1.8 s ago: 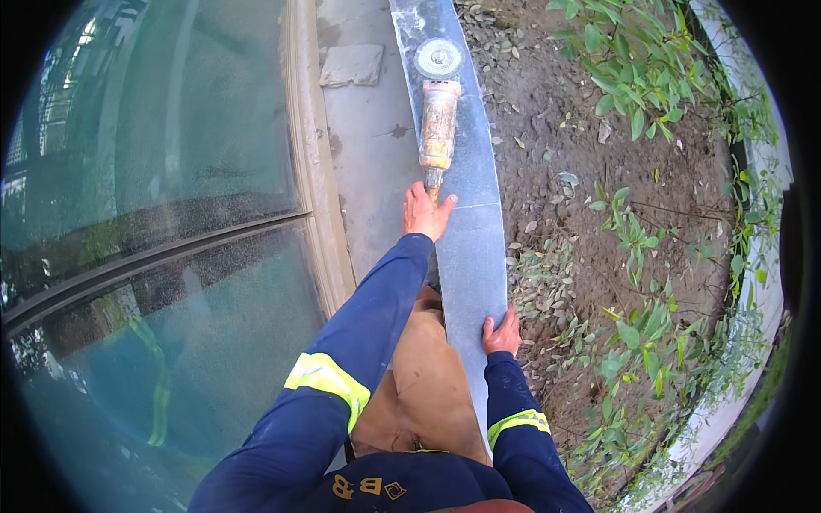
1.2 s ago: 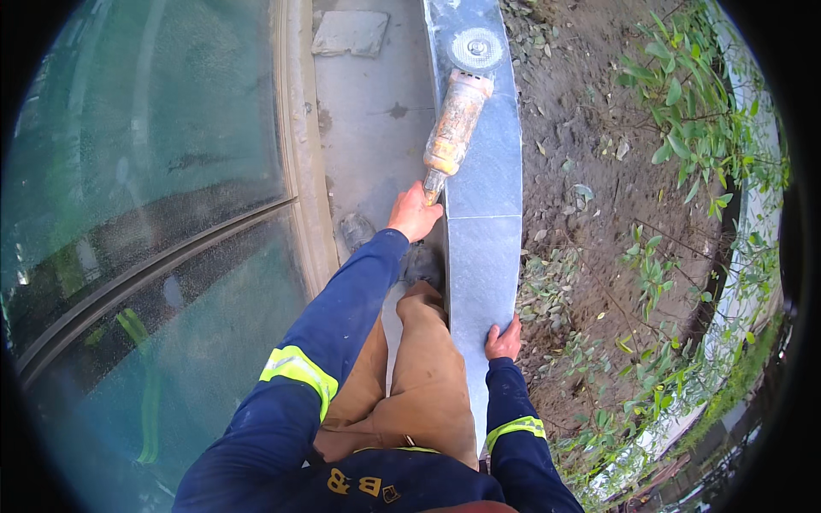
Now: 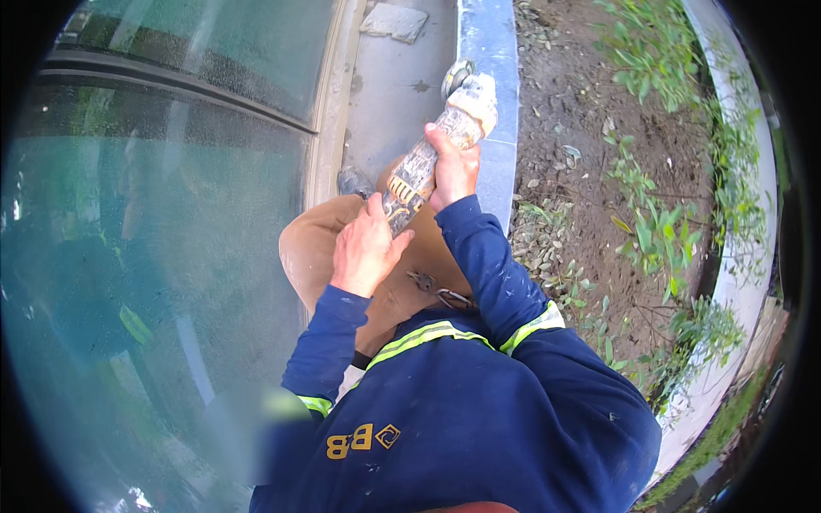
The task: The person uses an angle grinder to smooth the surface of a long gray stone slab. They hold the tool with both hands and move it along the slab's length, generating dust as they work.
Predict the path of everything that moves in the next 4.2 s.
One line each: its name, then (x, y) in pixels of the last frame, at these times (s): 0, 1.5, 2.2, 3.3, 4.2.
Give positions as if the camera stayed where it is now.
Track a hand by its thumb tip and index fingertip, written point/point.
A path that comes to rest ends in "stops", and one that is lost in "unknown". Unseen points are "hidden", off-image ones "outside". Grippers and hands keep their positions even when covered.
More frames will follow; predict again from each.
dusty orange corded angle grinder: (439, 145) (507, 187) (518, 181) outside outside
left hand: (406, 234)/(378, 202) (476, 247)/(447, 226) (485, 252)/(454, 226) (417, 33)/outside (469, 113)/(419, 104)
right hand: (428, 129)/(451, 131) (520, 161)/(514, 161) (526, 153)/(521, 149) unknown

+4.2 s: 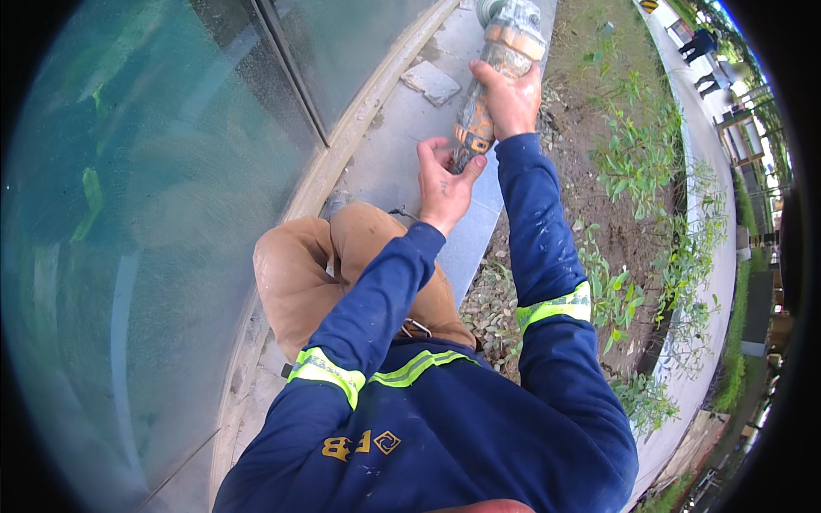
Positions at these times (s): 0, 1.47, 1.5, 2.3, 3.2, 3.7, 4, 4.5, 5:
dusty orange corded angle grinder: (498, 77) (540, 195) (543, 191) (577, 108) (506, 262) (498, 258) (496, 252) (495, 244) (502, 241)
left hand: (482, 161)/(446, 143) (388, 146)/(383, 142) (391, 146)/(386, 142) (459, 116)/(449, 111) (316, 187)/(310, 181) (337, 180)/(329, 178) (337, 179)/(330, 177) (345, 166)/(341, 165) (429, 136)/(426, 133)
right hand: (474, 65)/(511, 62) (524, 191)/(546, 187) (528, 186)/(550, 181) (598, 76)/(604, 66) (492, 259)/(513, 256) (482, 258)/(505, 258) (482, 251)/(504, 252) (482, 247)/(504, 248) (488, 244)/(510, 244)

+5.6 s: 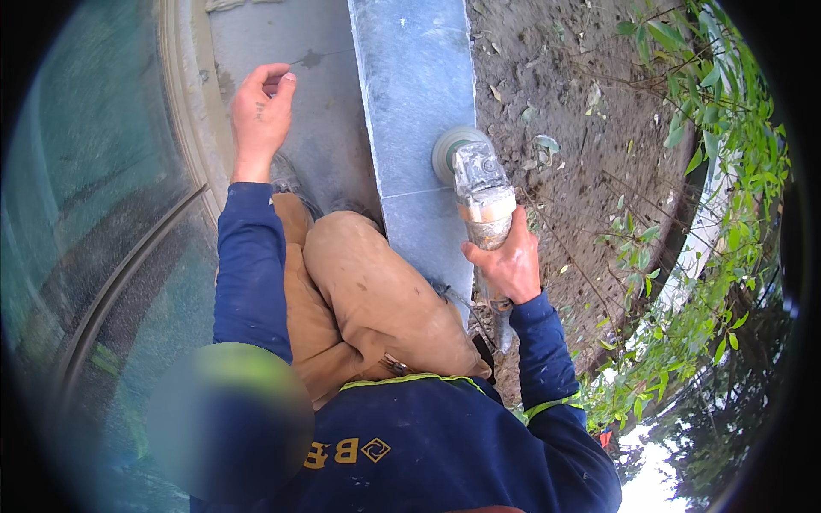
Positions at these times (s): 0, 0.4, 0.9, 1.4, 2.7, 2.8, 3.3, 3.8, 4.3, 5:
dusty orange corded angle grinder: (486, 215) (485, 210) (470, 210) (470, 207) (458, 191) (452, 197) (457, 201) (449, 191) (451, 181) (450, 172)
left hand: (291, 74)/(286, 68) (287, 74)/(282, 69) (259, 81)/(254, 74) (248, 272)/(237, 258) (257, 262)/(249, 254) (257, 262)/(248, 255) unknown
right hand: (467, 243)/(500, 211) (466, 238)/(500, 206) (456, 242)/(489, 211) (458, 238)/(490, 207) (453, 229)/(483, 196) (451, 235)/(478, 199) (453, 237)/(480, 204) (445, 228)/(474, 191) (445, 219)/(476, 185) (444, 214)/(475, 176)

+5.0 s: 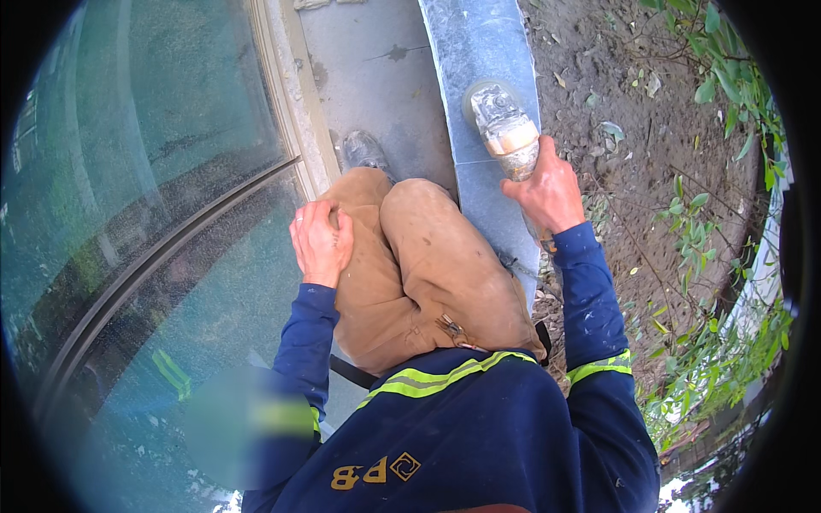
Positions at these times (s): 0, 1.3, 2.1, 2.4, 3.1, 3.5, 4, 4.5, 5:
dusty orange corded angle grinder: (514, 145) (506, 137) (508, 134) (512, 128) (516, 132) (511, 129) (513, 130) (511, 123) (506, 145)
right hand: (509, 183)/(538, 150) (504, 172)/(531, 140) (506, 170)/(531, 135) (507, 164)/(535, 128) (510, 169)/(537, 134) (508, 164)/(533, 129) (511, 164)/(537, 130) (508, 158)/(535, 124) (506, 180)/(530, 143)

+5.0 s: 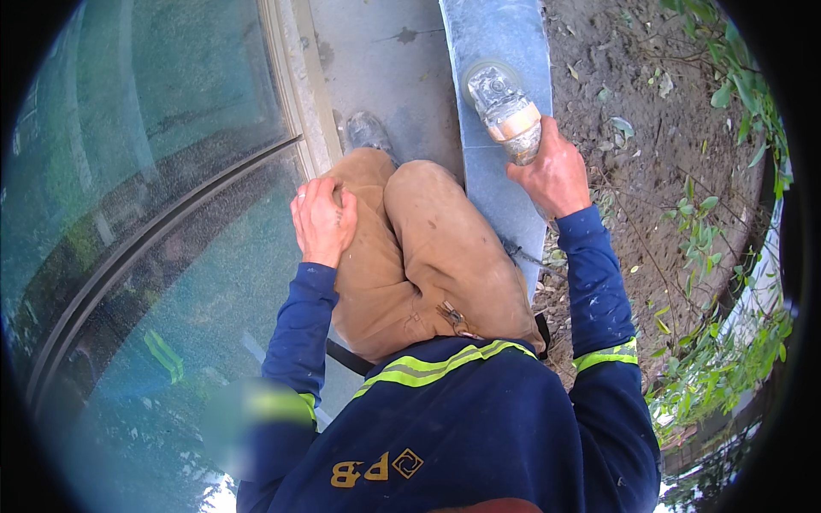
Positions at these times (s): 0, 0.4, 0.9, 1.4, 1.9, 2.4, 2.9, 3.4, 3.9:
dusty orange corded angle grinder: (516, 128) (520, 125) (515, 127) (525, 130) (524, 161) (524, 163) (592, 167) (537, 215) (529, 191)
right hand: (513, 164)/(540, 128) (515, 159)/(545, 126) (514, 163)/(540, 130) (521, 165)/(548, 134) (524, 197)/(547, 159) (522, 196)/(546, 157) (573, 194)/(602, 176) (523, 245)/(557, 208) (520, 223)/(551, 186)

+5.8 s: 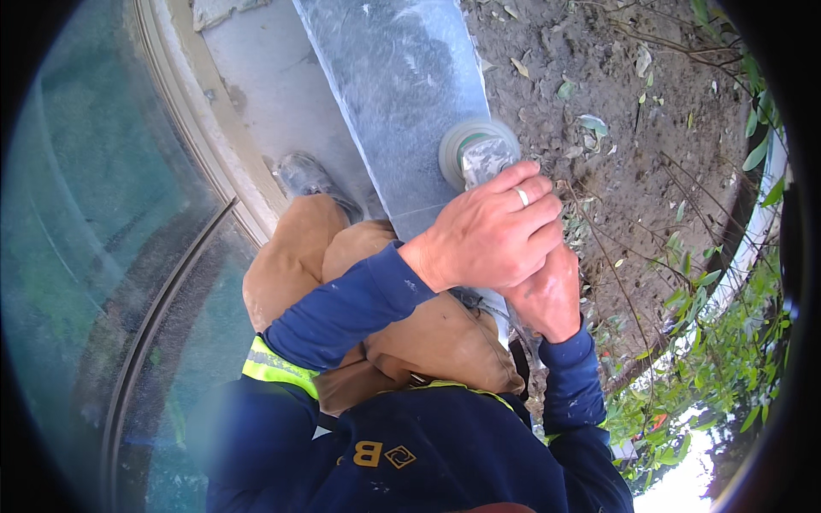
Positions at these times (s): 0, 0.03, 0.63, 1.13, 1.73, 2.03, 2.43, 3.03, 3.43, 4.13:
left hand: (535, 245)/(552, 225) (538, 245)/(555, 225) (296, 66)/(297, 48) (291, 65)/(290, 46) stops
right hand: (490, 264)/(525, 221) (492, 262)/(527, 218) (495, 264)/(532, 209) (499, 262)/(533, 208) (502, 262)/(535, 210) (503, 257)/(539, 206) (504, 254)/(541, 207) (507, 265)/(541, 214) (497, 266)/(533, 212) (493, 264)/(527, 208)

